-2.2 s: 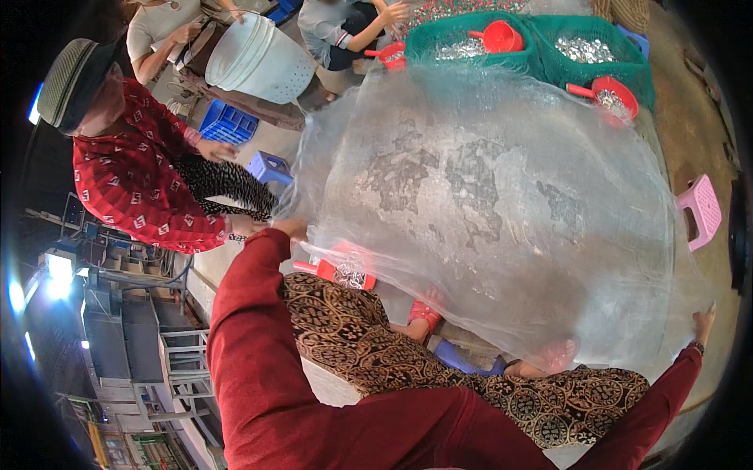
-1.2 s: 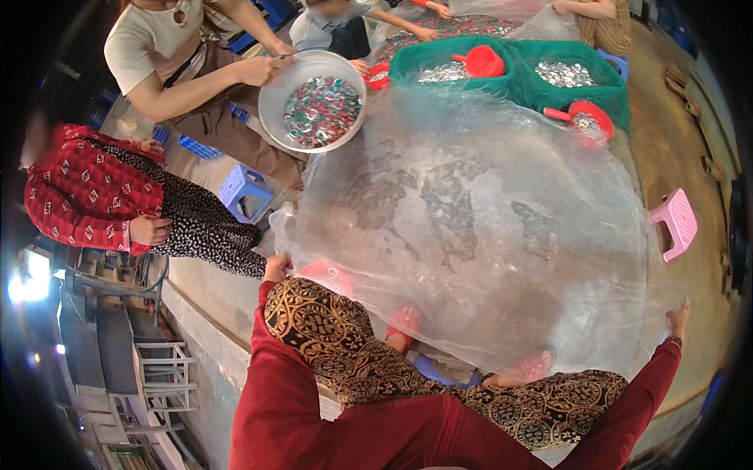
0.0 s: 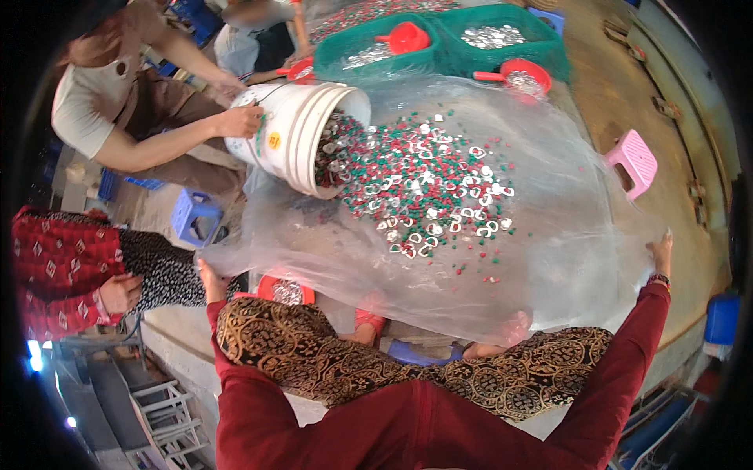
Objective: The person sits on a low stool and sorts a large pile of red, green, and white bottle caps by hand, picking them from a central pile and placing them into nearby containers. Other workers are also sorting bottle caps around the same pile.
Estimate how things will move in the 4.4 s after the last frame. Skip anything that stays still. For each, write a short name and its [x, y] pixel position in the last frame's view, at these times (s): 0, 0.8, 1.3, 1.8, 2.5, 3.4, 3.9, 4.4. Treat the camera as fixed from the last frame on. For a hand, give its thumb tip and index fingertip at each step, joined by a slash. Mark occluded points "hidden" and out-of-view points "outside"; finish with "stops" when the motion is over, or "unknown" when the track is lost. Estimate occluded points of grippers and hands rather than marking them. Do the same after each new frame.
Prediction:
translucent white mesh sheet: [453, 211] [443, 212] [427, 218] [396, 208] [430, 214] stops
left hand: [198, 258]/[209, 252] [194, 230]/[199, 228] [194, 240]/[202, 242] [216, 222]/[208, 221] [368, 307]/[388, 305] [421, 226]/[427, 223] [426, 227]/[426, 222] [417, 260]/[415, 247]
right hand: [650, 245]/[667, 227] [663, 189]/[659, 132] [668, 223]/[668, 185] [644, 235]/[643, 218] [483, 235]/[485, 227] [450, 285]/[456, 278] [480, 264]/[481, 261] [457, 249]/[463, 250]

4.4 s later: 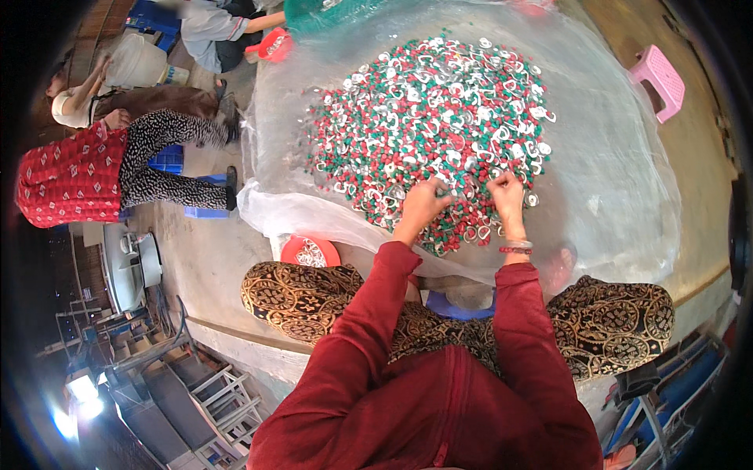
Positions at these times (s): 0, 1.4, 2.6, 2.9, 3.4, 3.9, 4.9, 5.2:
handful of silver metal caps: hidden [525, 195] [518, 192] [516, 192] [510, 191] hidden hidden [506, 206]
handful of silver metal caps: [442, 190] [460, 189] [413, 178] [401, 176] [400, 170] [398, 163] hidden hidden
left hand: [446, 198]/[441, 183] [469, 179]/[472, 180] [441, 192]/[441, 192] [405, 158]/[407, 161] [471, 166]/[461, 160] [401, 144]/[403, 139] [440, 178]/[432, 173] [443, 186]/[445, 176]
right hand: [489, 181]/[496, 182] [526, 178]/[524, 170] [532, 165]/[528, 155] [522, 171]/[515, 164] [514, 170]/[506, 170] [455, 209]/[454, 193] [481, 184]/[486, 183] [506, 196]/[500, 182]

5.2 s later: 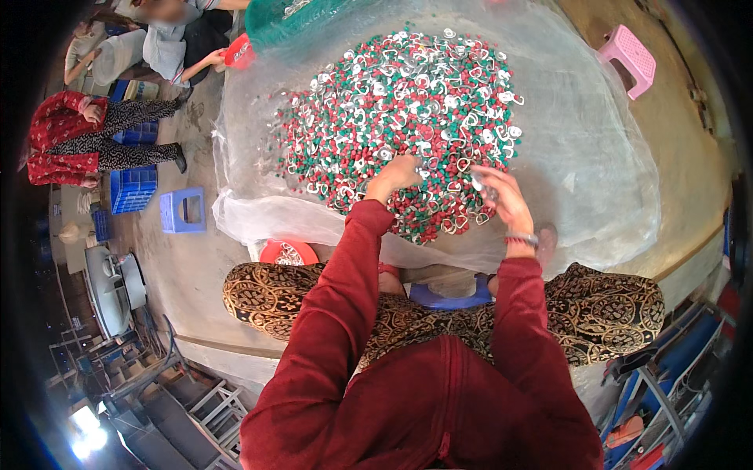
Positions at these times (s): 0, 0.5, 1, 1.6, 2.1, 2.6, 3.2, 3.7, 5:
translucent white mesh sheet: [435, 135] [435, 135] [435, 135] [435, 135] [435, 135] [419, 139] [428, 141] [425, 143] [415, 137]
handful of silver metal caps: [487, 190] [458, 198] [469, 193] [484, 186] [489, 175] hidden hidden hidden hidden
left hand: [421, 175]/[422, 164] [405, 168]/[406, 153] [345, 165]/[353, 174] [378, 179]/[378, 173] [356, 173]/[354, 174] [342, 220]/[347, 226] [350, 227]/[344, 233] [346, 230]/[342, 230] [349, 215]/[347, 221]
right hand: [486, 181]/[479, 167] [452, 199]/[457, 193] [459, 197]/[464, 186] [485, 169]/[479, 154] [497, 168]/[487, 142] [435, 260]/[429, 266] [432, 280]/[431, 283] [433, 280]/[438, 283] [432, 240]/[427, 245]

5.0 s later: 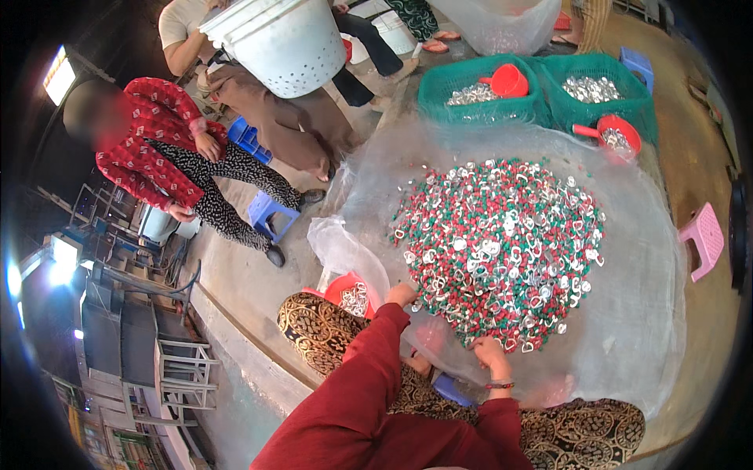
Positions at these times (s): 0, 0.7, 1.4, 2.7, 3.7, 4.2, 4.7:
translucent white mesh sheet: [506, 258] [509, 259] [509, 259] [509, 259] [507, 277] [495, 257] [495, 257]
handful of silver metal caps: hidden [524, 294] [511, 302] hidden hidden hidden hidden
handful of silver metal caps: hidden hidden [500, 281] hidden hidden [466, 283] [390, 321]
left hand: [421, 295]/[415, 298] [509, 278]/[506, 277] [502, 278]/[504, 276] [475, 296]/[465, 288] [415, 298]/[410, 299] [455, 257]/[463, 250] [323, 319]/[327, 330]
right hand: [477, 349]/[470, 350] [533, 278]/[521, 274] [510, 292]/[511, 284] [512, 320]/[509, 311] [470, 343]/[466, 333] [531, 316]/[534, 311] [540, 321]/[545, 324]

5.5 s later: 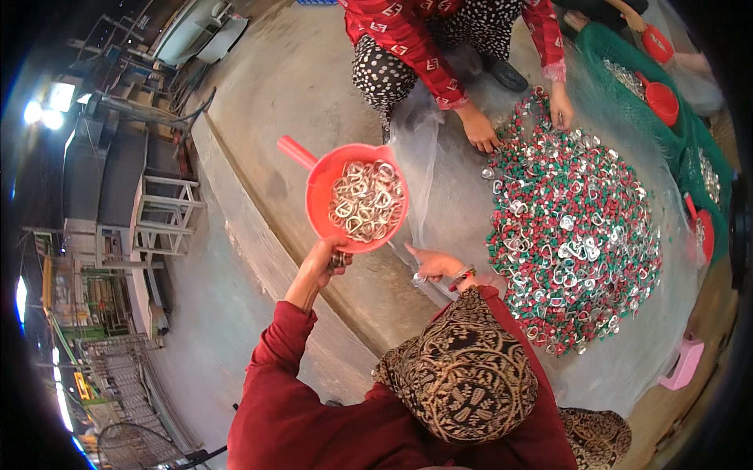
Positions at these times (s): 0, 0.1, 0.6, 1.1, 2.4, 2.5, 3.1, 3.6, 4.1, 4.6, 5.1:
translucent white mesh sheet: [553, 235] [565, 238] [563, 247] [589, 255] stops
red plastic scoop with metal rings: [356, 197] [387, 176] [463, 196] [440, 193] stops
handful of silver metal caps: [420, 277] [429, 270] [510, 299] [586, 325] [598, 340] [596, 324] hidden hidden hidden hidden hidden
handful of silver metal caps: [338, 258] [359, 239] hidden hidden [607, 294] [611, 295] hidden hidden hidden hidden hidden
left hand: [353, 230]/[356, 237] [369, 218]/[371, 224] [427, 219]/[432, 224] [396, 229]/[404, 234] [617, 289]/[618, 288] [621, 288]/[625, 291] [603, 325]/[609, 320] [591, 235]/[596, 235] [606, 253]/[604, 250] [617, 300]/[617, 298] [633, 291]/[635, 293]
right hand: [431, 270]/[422, 240] [426, 270]/[422, 241] [450, 268]/[441, 257] [596, 317]/[589, 315] [607, 342]/[612, 331] [614, 327]/[609, 309] [597, 310]/[594, 296] [722, 226]/[720, 218] [692, 311]/[687, 307] [608, 371]/[609, 377] [621, 316]/[626, 305]

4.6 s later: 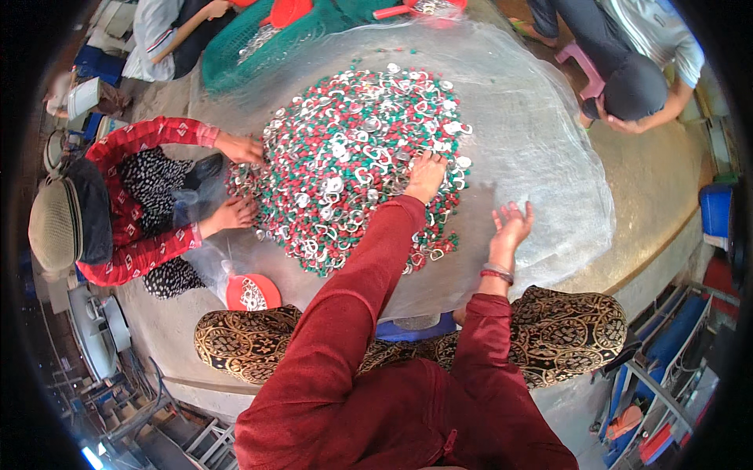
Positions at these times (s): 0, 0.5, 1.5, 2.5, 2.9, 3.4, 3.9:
small bunch of silver metal caps: hidden [390, 184] hidden [380, 214] [349, 219] [379, 212] [400, 207]
left hand: [438, 168]/[440, 165] [384, 177]/[395, 170] [372, 223]/[372, 226] [382, 224]/[376, 218] [337, 200]/[361, 206] [398, 229]/[393, 230] [406, 213]/[399, 207]
right hand: [514, 207]/[529, 202] [446, 177]/[439, 164] [419, 218]/[410, 200] [438, 214]/[435, 213] [411, 221]/[417, 208] [472, 198]/[469, 204] [453, 228]/[458, 227]

